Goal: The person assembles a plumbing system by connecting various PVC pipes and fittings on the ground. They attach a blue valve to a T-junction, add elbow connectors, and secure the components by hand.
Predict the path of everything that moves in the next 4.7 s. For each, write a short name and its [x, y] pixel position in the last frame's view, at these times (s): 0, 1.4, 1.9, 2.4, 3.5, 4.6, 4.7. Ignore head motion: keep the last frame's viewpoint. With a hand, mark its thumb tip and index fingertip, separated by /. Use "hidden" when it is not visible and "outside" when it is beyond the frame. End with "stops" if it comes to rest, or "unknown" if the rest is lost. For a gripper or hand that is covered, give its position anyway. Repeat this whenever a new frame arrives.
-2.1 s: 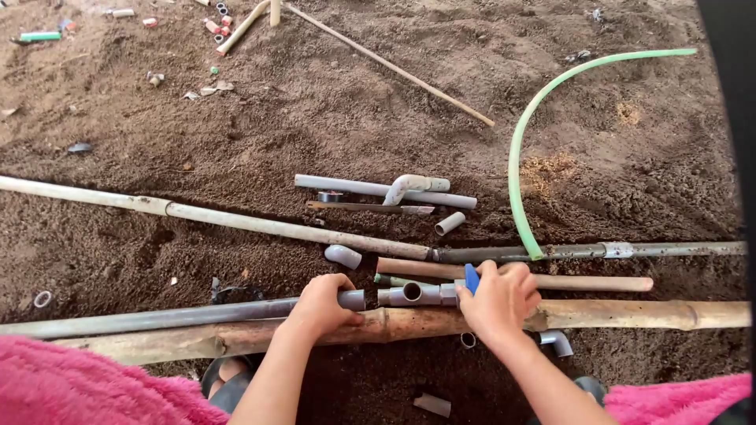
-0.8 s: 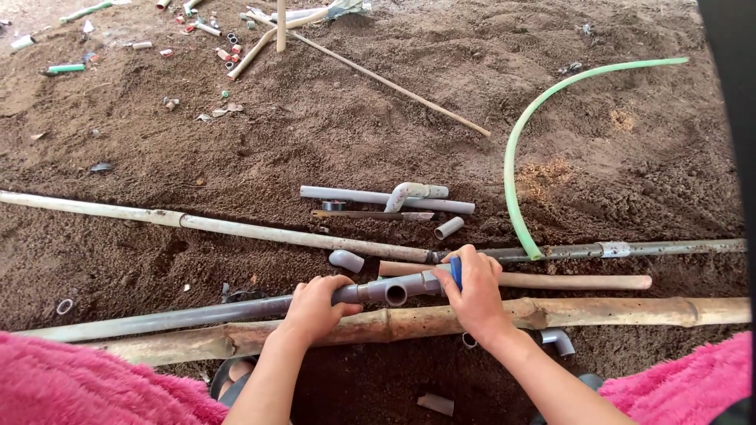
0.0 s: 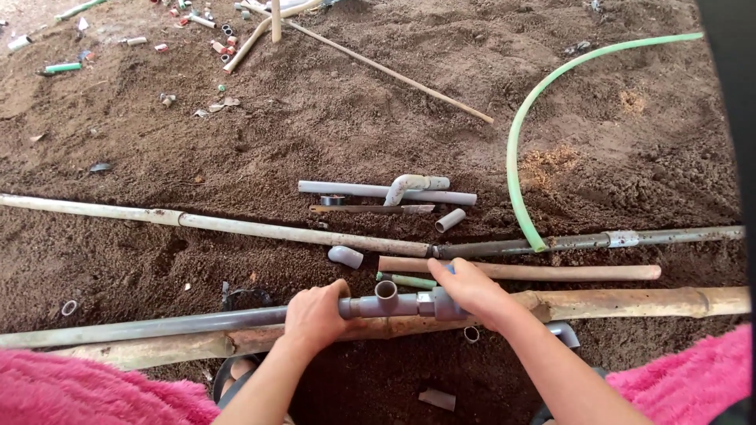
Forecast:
long gray PVC pipe: [177, 325] [175, 334] [176, 336] [180, 337] [179, 326] [190, 334] [191, 333]
gray T-junction with blue-handled valve: [419, 305] [430, 306] [427, 319] [435, 304] [427, 289] [435, 305] [436, 307]
left hand: [365, 327]/[343, 300] [357, 330]/[339, 324] [347, 329]/[341, 323] [357, 330]/[344, 325] [350, 306]/[344, 307] [365, 333]/[355, 323] [363, 333]/[354, 324]
right hand: [435, 264]/[448, 286] [451, 278]/[446, 273] [449, 290]/[449, 292] [455, 275]/[450, 266] [466, 250]/[464, 269] [442, 253]/[432, 291] [443, 250]/[433, 290]

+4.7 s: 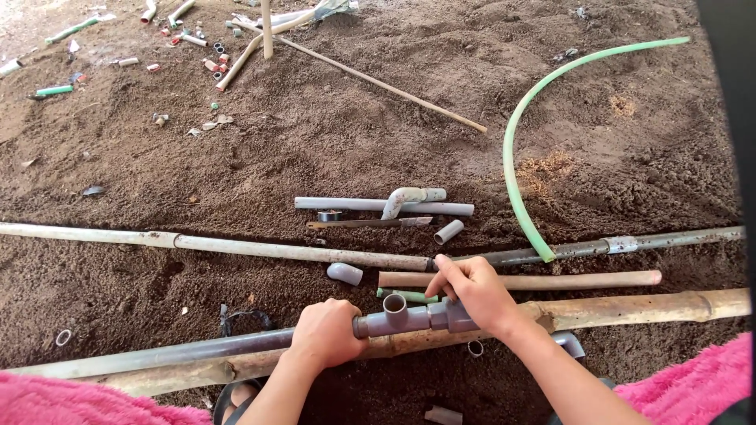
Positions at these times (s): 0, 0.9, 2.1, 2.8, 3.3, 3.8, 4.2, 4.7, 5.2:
long gray PVC pipe: [185, 351] [182, 347] [193, 346] [174, 354] [186, 347] [189, 356] [204, 357] [214, 350] [219, 343]
gray T-junction with blue-handled valve: [432, 316] [432, 301] [453, 301] [439, 302] [438, 302] [439, 316] [454, 317] [463, 300] [461, 296]
left hand: [360, 344]/[351, 335] [355, 321]/[351, 321] [354, 344]/[348, 316] [335, 343]/[314, 340] [355, 327]/[343, 322] [351, 336]/[346, 336] [369, 336]/[359, 336] [373, 328]/[364, 326] [369, 315]/[368, 320]
right hand: [438, 259]/[429, 299] [480, 234]/[458, 236] [505, 258]/[496, 271] [498, 255]/[494, 266] [481, 265]/[462, 267] [490, 270]/[471, 282] [499, 278]/[484, 282] [506, 264]/[493, 262] [514, 261]/[506, 267]

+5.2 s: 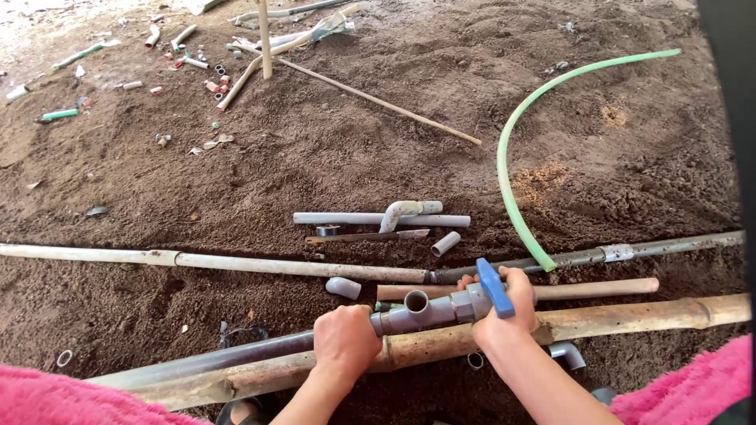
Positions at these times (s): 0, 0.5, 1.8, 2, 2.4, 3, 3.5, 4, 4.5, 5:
long gray PVC pipe: [213, 360] [202, 360] [154, 325] [135, 241] [157, 285] [153, 284] [145, 304] [153, 310] [146, 298] [149, 303]
gray T-junction with blue-handled valve: [455, 307] [428, 308] [398, 326] [371, 346] [367, 374] [370, 340] [373, 335] [379, 352] [376, 318] [374, 329]
left hand: [364, 328]/[363, 333] [348, 329]/[344, 328] [281, 303]/[291, 308] [271, 278]/[272, 283] [266, 305]/[269, 315] [262, 286]/[256, 303] [265, 303]/[259, 309] [276, 309]/[267, 323] [259, 280]/[254, 294] [262, 292]/[261, 302]
right hand: [507, 270]/[499, 276] [469, 271]/[472, 283] [424, 304]/[442, 328] [390, 349]/[403, 370] [388, 403]/[395, 391] [386, 348]/[379, 346] [400, 345]/[389, 321] [403, 341]/[402, 363] [389, 319]/[394, 315] [391, 394]/[378, 306]

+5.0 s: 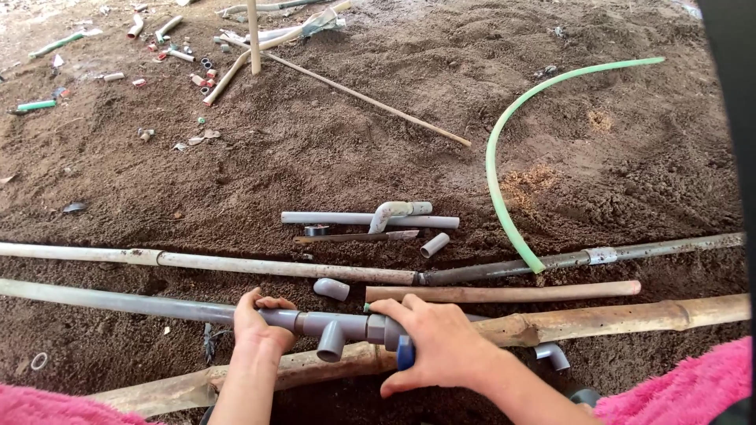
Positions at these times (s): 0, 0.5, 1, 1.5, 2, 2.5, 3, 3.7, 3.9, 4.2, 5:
long gray PVC pipe: [136, 303] [140, 302] [143, 306] [169, 357] [179, 360] [178, 359] [156, 300] [153, 331] [152, 331] [148, 338] [142, 340]
gray T-junction with blue-handled valve: [370, 329] [367, 364] [373, 359] [378, 313] [378, 309] [389, 306] [393, 324] [392, 330] [392, 330] [383, 339] [378, 349]
left hand: [254, 291]/[253, 302] [269, 310]/[258, 319] [274, 309]/[264, 319] [259, 314]/[263, 319] [266, 316]/[269, 320] [275, 309]/[283, 316] [280, 287]/[289, 296] [286, 307]/[289, 310] [285, 307]/[289, 310] [262, 314]/[278, 317] [267, 313]/[272, 319]
right hand: [387, 395]/[374, 307] [386, 398]/[394, 368] [396, 379]/[389, 377] [401, 290]/[409, 276] [418, 275]/[408, 269] [409, 299]/[420, 281] [417, 319]/[433, 335] [411, 324]/[427, 334] [411, 323]/[425, 333] [400, 349]/[400, 325] [395, 354]/[412, 362]

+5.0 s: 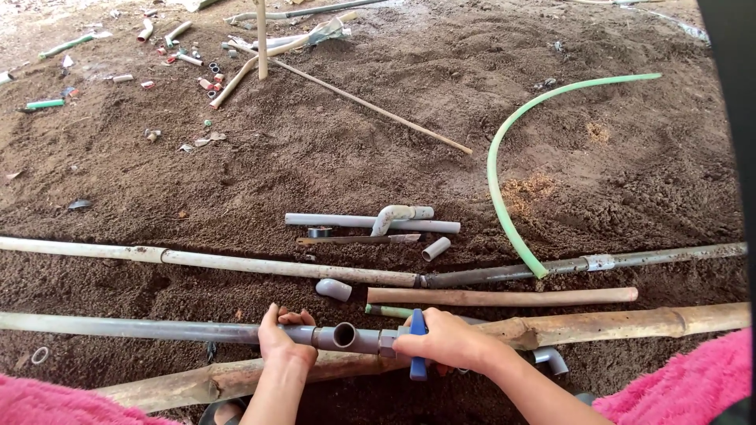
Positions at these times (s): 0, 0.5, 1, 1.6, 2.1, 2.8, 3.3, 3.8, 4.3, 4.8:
long gray PVC pipe: [148, 329] [152, 325] [152, 330] [155, 343] [156, 345] [165, 336] [170, 338] [195, 333] [237, 340] [222, 339]
gray T-junction with blue-handled valve: [380, 342] [380, 335] [387, 336] [388, 330] [391, 336] [399, 326] [400, 324] [406, 318] [412, 321] [399, 301]
left hand: [270, 307]/[275, 313] [273, 307]/[270, 318] [277, 316]/[276, 322] [275, 323]/[278, 324] [282, 320]/[279, 325] [294, 305]/[289, 318] [275, 305]/[291, 315] [302, 303]/[302, 309] [316, 317]/[319, 315] [308, 305]/[311, 303]
right hand: [397, 347]/[413, 356] [391, 326]/[412, 351] [411, 315]/[412, 325] [411, 315]/[406, 317] [417, 310]/[436, 346] [425, 298]/[435, 330] [417, 307]/[439, 276] [428, 311]/[448, 294] [433, 327]/[447, 296] [423, 323]/[434, 276]

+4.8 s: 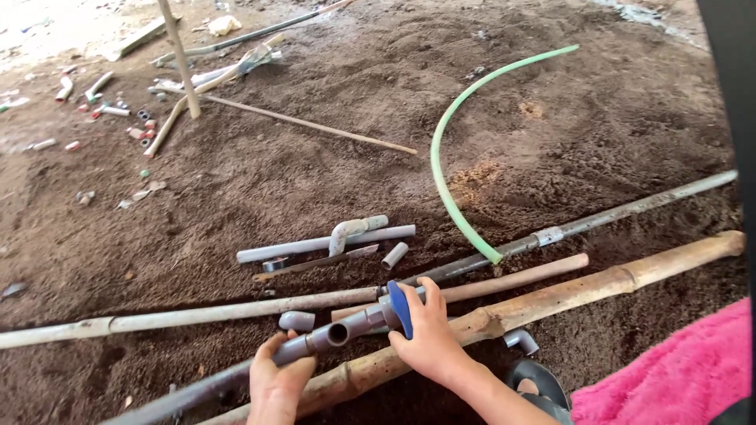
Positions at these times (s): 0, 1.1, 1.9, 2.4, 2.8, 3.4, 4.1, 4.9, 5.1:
long gray PVC pipe: [189, 396] [84, 394] [63, 385] [44, 406] [57, 387] [51, 398] [52, 411] [54, 413] [62, 402]
gray T-junction with blue-handled valve: [367, 319] [327, 340] [292, 326] [282, 348] [277, 334] [274, 340] [281, 355] [284, 360] [281, 352]
tan plastic pipe: [463, 292] [463, 292] [479, 290] [482, 295] [477, 296] [453, 321] [492, 342] [491, 344] [526, 314]
left hand: [279, 339]/[282, 336] [281, 332]/[314, 340] [284, 312]/[301, 315] [278, 334]/[290, 333] [268, 325]/[286, 323] [280, 319]/[287, 314] [314, 326]/[314, 333] [327, 336]/[326, 332] [316, 334]/[313, 327]
right hand: [395, 337]/[398, 286] [370, 353]/[365, 315] [433, 316]/[429, 296] [440, 301]/[427, 294] [435, 313]/[421, 301] [389, 342]/[398, 335] [396, 356]/[417, 339] [382, 359]/[373, 360] [417, 322]/[401, 335]

